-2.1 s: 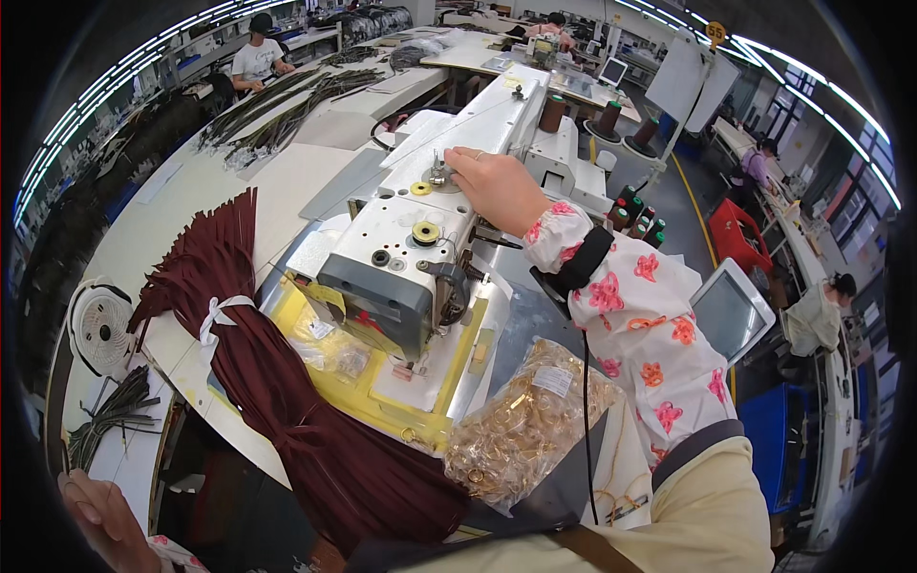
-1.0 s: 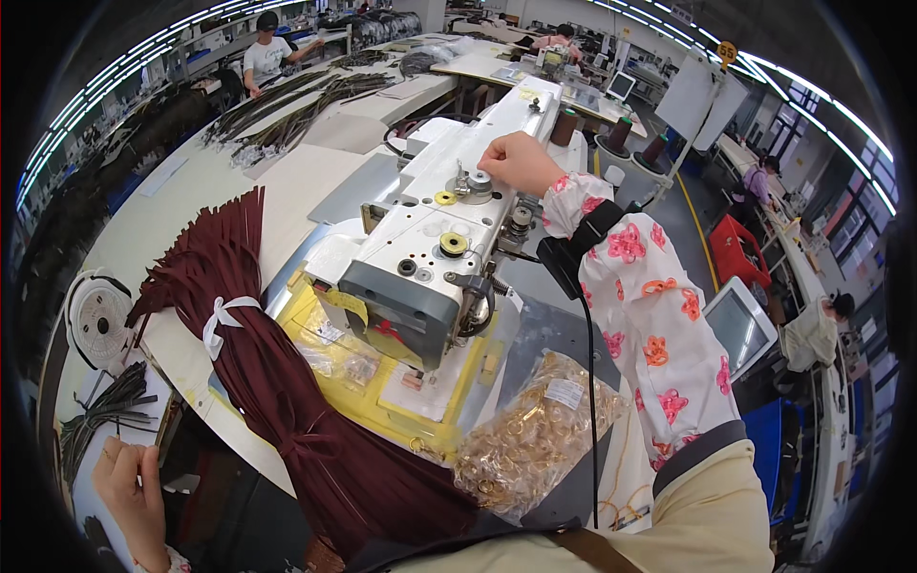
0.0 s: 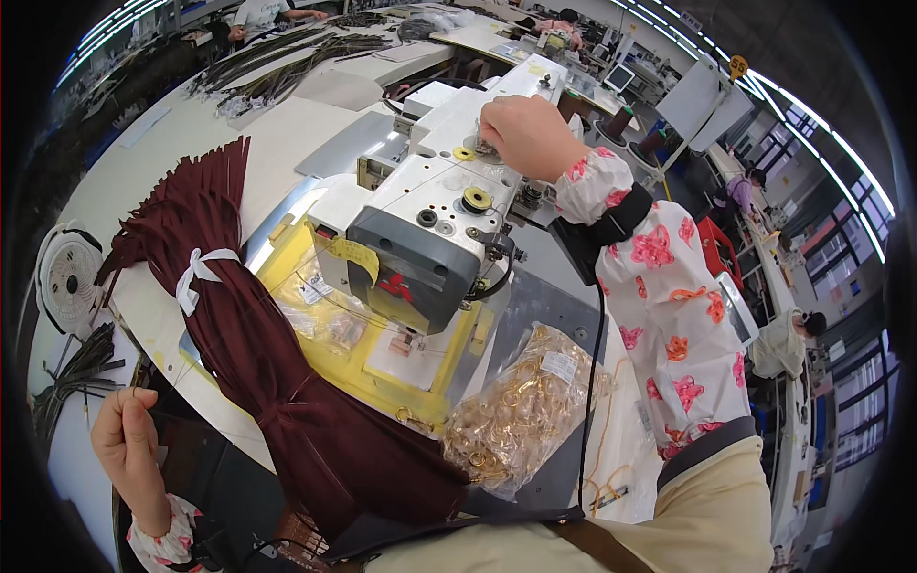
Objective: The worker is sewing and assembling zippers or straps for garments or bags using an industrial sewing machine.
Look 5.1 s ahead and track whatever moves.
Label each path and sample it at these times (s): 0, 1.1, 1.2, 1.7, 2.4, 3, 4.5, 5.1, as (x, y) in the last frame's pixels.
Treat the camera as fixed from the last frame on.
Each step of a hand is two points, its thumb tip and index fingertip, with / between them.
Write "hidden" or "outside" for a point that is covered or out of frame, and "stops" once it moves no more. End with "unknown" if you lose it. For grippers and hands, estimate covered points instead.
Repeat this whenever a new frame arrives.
thread snips on orange cord: (609, 497) (609, 497) (609, 497) (609, 497) (619, 513) (615, 499) (598, 425) (516, 456)
length of thin dark thread: (279, 251) hidden hidden hidden hidden hidden hidden (506, 495)
left hand: (125, 397)/(146, 401) (131, 451)/(147, 473) (133, 452)/(154, 475) (128, 445)/(142, 481) (112, 479)/(128, 515) (95, 467)/(118, 517) (299, 525)/(272, 523) (497, 485)/(495, 480)
right hand: (489, 132)/(497, 129) (473, 118)/(482, 120) (472, 112)/(482, 113) (637, 256)/(638, 232) (626, 510)/(627, 502) (622, 513)/(621, 506) (608, 445)/(607, 419) (527, 482)/(495, 482)

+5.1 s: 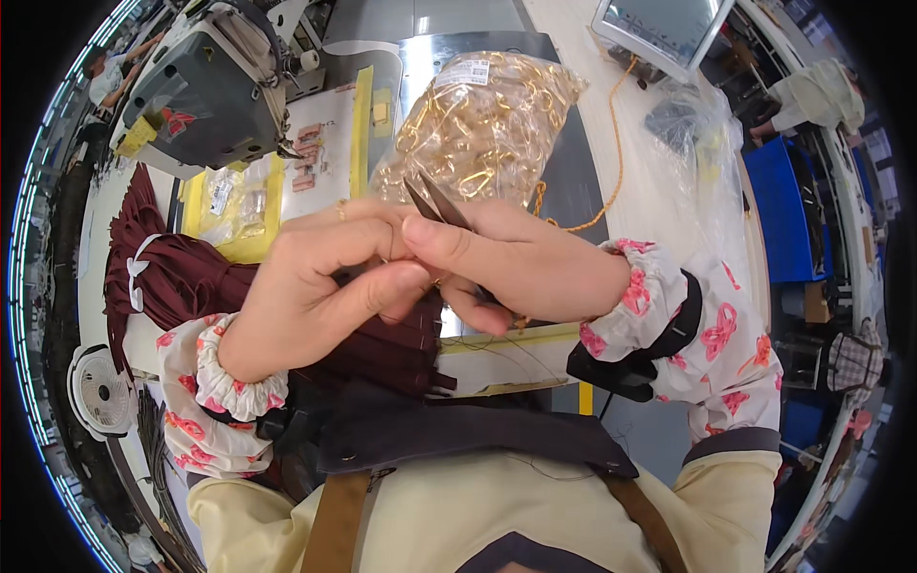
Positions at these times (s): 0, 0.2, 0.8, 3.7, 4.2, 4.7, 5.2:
thread snips on orange cord: (446, 215) (516, 244) hidden (614, 316) stops
length of thin dark thread: (430, 279) (404, 262) (375, 339) hidden hidden hidden (706, 541)
left hand: (403, 268)/(409, 262) (337, 281)/(360, 270) (307, 366)/(326, 348) (275, 312)/(284, 321) (285, 312)/(291, 321) (733, 509)/(782, 478) (683, 551)/(677, 536)
right hand: (424, 234)/(406, 266) (449, 292)/(474, 323) (415, 313)/(471, 311) unknown

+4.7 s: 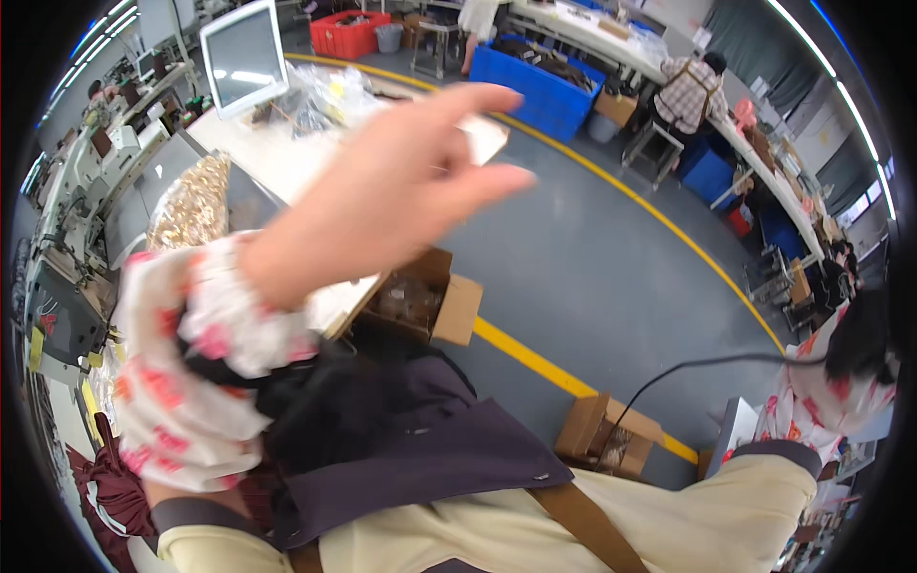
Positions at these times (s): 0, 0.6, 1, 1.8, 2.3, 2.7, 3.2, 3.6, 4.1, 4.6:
length of thin dark thread: hidden (627, 260) (564, 275) (403, 311) hidden hidden hidden hidden hidden hidden
left hand: (497, 177)/(505, 107) (605, 291)/(589, 296) (169, 222)/(189, 242) (128, 400)/(156, 406) (149, 542)/(153, 530) (152, 550)/(153, 539) (154, 531)/(151, 519) (180, 520)/(177, 515) (195, 522)/(191, 520) (218, 515)/(213, 510)

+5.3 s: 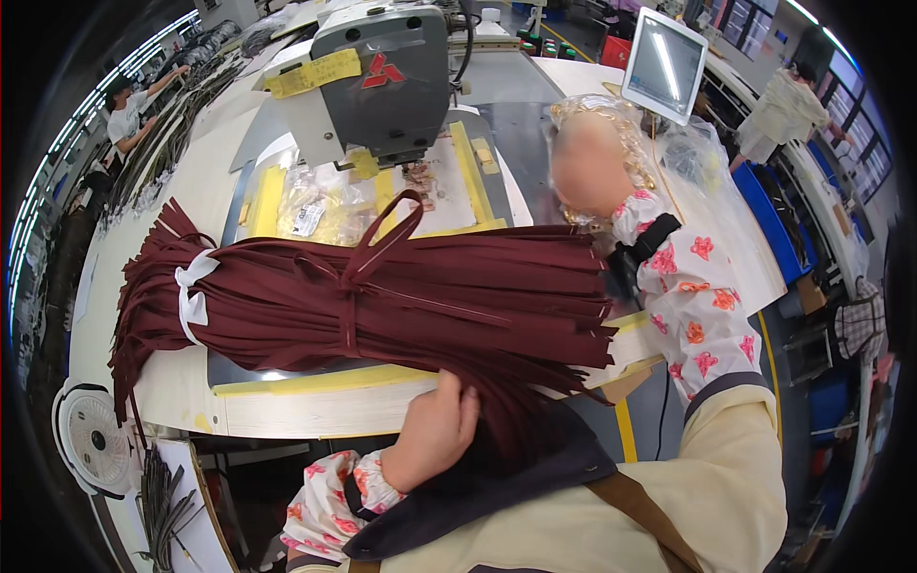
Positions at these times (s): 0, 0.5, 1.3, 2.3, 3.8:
left hand: (474, 392)/(461, 376) (310, 223)/(306, 225) (320, 249)/(318, 252) (363, 430)/(365, 424) (413, 411)/(413, 402)
right hand: (564, 186)/(567, 182) (442, 234)/(449, 227) (417, 185)/(423, 179) (544, 216)/(532, 195) (651, 333)/(643, 322)

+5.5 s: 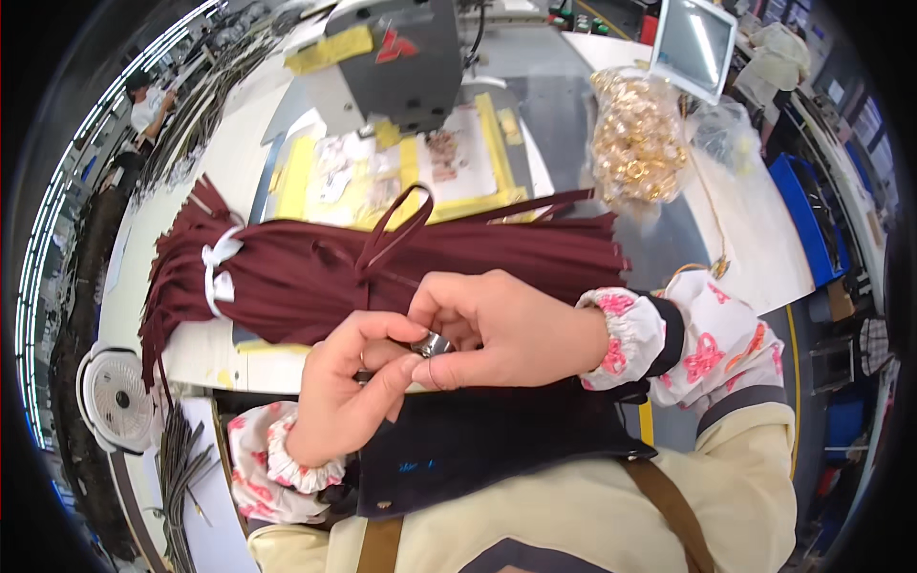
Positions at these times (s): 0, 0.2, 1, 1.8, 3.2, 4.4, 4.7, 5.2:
small metal bobbin case: (434, 345) (511, 279) hidden (701, 214) stops
small thread bobbin: (367, 375) (335, 316) hidden hidden hidden hidden hidden hidden
left hand: (415, 365)/(413, 326) (378, 282)/(392, 266) (439, 162)/(436, 174) (430, 192)/(431, 186) (423, 197)/(419, 193) (416, 204)/(414, 201) (420, 195)/(412, 194) (420, 197)/(416, 194)
right hand: (423, 377)/(423, 341) (527, 295)/(508, 267) (699, 220)/(698, 208) (704, 105)/(707, 99) (757, 230)/(759, 226) (711, 99)/(716, 106) (711, 98)/(718, 108) (691, 97)/(694, 94)

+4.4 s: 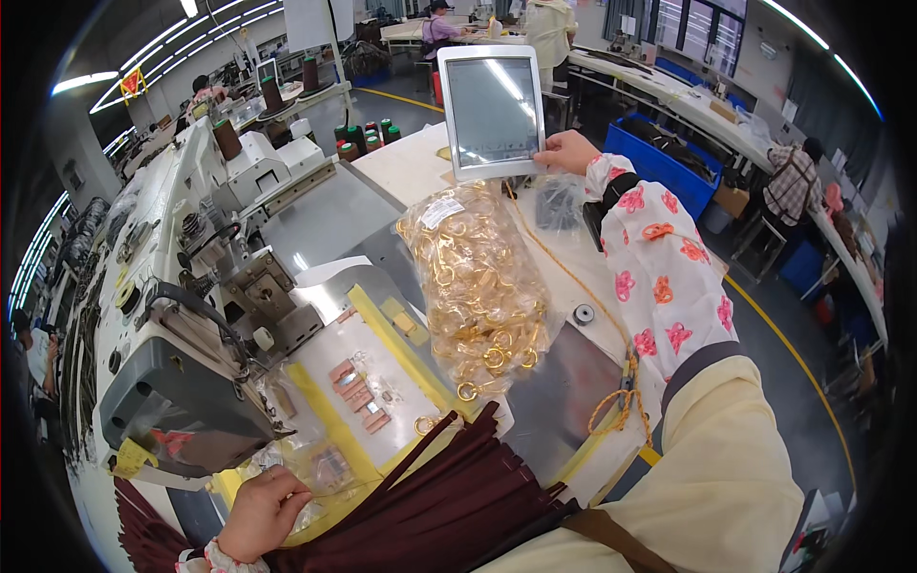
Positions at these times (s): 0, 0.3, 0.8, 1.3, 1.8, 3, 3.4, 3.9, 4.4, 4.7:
right hand: (533, 157)/(541, 158) (533, 156)/(544, 160) (514, 180)/(515, 172) (494, 187)/(495, 182) (664, 232)/(670, 216) (661, 249)/(670, 232) (666, 247)/(671, 231) (656, 249)/(667, 233) (654, 248)/(666, 232) (661, 253)/(670, 239)

